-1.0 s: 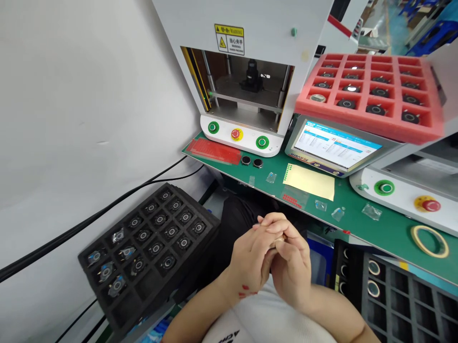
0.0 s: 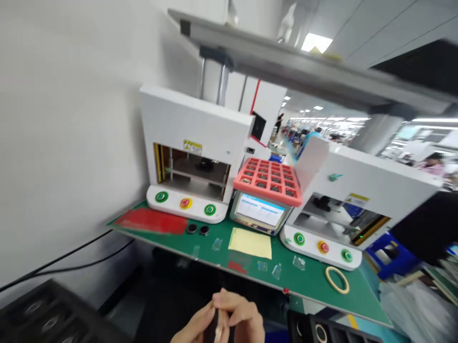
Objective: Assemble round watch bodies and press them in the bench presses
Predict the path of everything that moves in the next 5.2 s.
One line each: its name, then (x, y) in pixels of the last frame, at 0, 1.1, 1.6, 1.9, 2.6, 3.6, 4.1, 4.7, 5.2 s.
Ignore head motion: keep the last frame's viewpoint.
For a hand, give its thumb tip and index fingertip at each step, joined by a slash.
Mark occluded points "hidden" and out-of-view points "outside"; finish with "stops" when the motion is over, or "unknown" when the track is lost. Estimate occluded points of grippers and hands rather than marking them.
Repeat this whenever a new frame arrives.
round rose-gold watch body: (217, 322) (228, 301) (254, 242) stops
round rose-gold watch body: outside outside outside outside outside outside outside outside (181, 297)
right hand: outside/(228, 323) (227, 310)/(243, 300) (248, 241)/(251, 236) (207, 283)/(203, 281) (200, 296)/(195, 293) (212, 309)/(208, 310) (218, 308)/(216, 307) (219, 312)/(217, 312) (211, 291)/(209, 289)

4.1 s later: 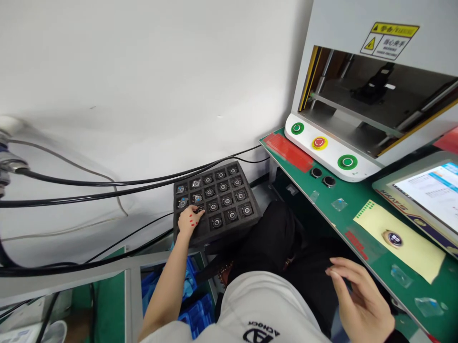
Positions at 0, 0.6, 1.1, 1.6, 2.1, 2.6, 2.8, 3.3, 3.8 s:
round rose-gold watch body: (195, 209) (192, 205) (348, 268) (439, 322) (439, 315) (423, 328) (423, 329) (449, 326) (438, 299)
left hand: (202, 209)/(197, 209) (201, 205)/(196, 203) (313, 255)/(304, 240) (365, 332)/(373, 260) (373, 339)/(376, 262) outside/(409, 300) outside/(411, 303) (365, 333)/(383, 266) (355, 247)/(360, 257)
right hand: (332, 274)/(331, 274) (331, 277)/(330, 276) (349, 276)/(349, 276) (368, 290)/(367, 255) (397, 282)/(387, 273) (381, 325)/(385, 332) (382, 328)/(387, 339) (400, 316)/(386, 310) (434, 316)/(427, 323)

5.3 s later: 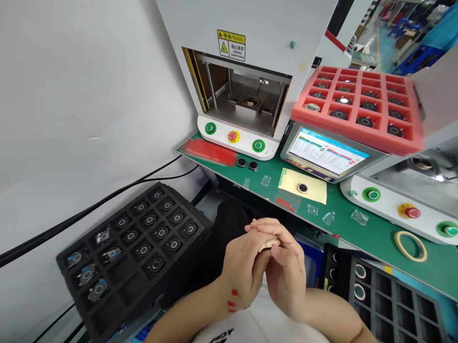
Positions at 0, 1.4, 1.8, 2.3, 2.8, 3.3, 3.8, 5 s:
round rose-gold watch body: (268, 246) (270, 261) (273, 264) (275, 259) (323, 229) (351, 232) (330, 215) (316, 192)
left hand: (269, 249)/(282, 245) (265, 237)/(276, 260) (268, 240)/(277, 250) (274, 236)/(278, 254) (325, 214)/(319, 227) (359, 222)/(355, 236) (312, 216)/(308, 234) unknown
right hand: (270, 244)/(260, 232) (263, 290)/(288, 246) (265, 299)/(292, 251) (266, 292)/(296, 253) (322, 241)/(351, 228) (371, 235)/(363, 223) (335, 211)/(328, 214) (419, 159)/(423, 159)

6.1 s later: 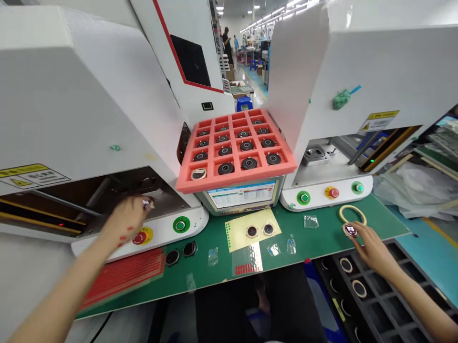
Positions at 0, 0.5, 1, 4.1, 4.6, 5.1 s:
round rose-gold watch body: (252, 231) (252, 231) (254, 232) hidden (133, 193) (133, 193)
round rose-gold watch body: (268, 229) (268, 229) (268, 230) (313, 151) (317, 156) (317, 156)
round rose-gold watch body: (147, 204) (221, 251) (219, 256) stops
round rose-gold watch body: (350, 230) (308, 236) stops
left hand: (153, 203)/(152, 203) (222, 258)/(227, 252) (259, 234)/(257, 229) unknown
right hand: (350, 237)/(347, 225) (309, 241)/(302, 231) (263, 233)/(263, 221) (309, 140)/(311, 137) (258, 220)/(262, 219) (247, 218)/(251, 213)

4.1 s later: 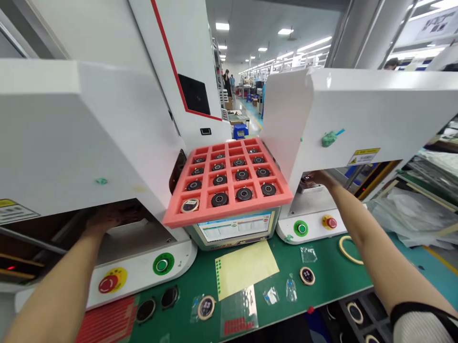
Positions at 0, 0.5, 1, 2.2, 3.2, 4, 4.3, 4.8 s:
round rose-gold watch body: (206, 307) (206, 307) (210, 309) outside outside outside outside outside
right hand: (303, 168)/(305, 166) (254, 257)/(259, 255) (241, 254)/(246, 248) unknown

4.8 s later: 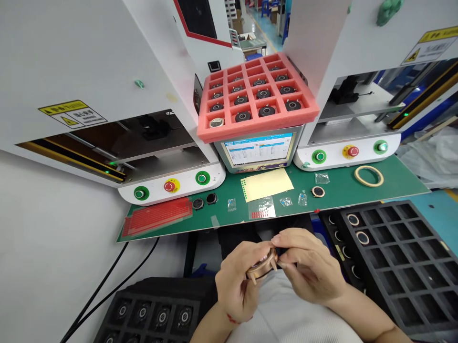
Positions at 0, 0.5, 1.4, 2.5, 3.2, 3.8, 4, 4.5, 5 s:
round rose-gold watch body: (262, 266) (256, 265) (211, 239) (237, 226) (271, 229) (361, 221) (390, 251) (383, 248) (388, 259)
clear protective film with blue tab: (286, 201) (286, 201) (286, 201) (285, 200) (267, 225) hidden hidden hidden hidden
left hand: (261, 276)/(270, 251) (258, 276)/(257, 250) (223, 237)/(225, 223) (242, 222)/(247, 220) (262, 225)/(269, 222) (286, 229)/(280, 229) (291, 233)/(282, 233) (286, 234)/(280, 236) (271, 237)/(269, 241)
right hand: (285, 260)/(279, 264) (278, 259)/(270, 263) (230, 291)/(240, 281) (288, 197)/(290, 203) (272, 222)/(275, 229) (346, 223)/(338, 227) (374, 243)/(375, 247) (368, 239)/(362, 242) (311, 192)/(314, 185)

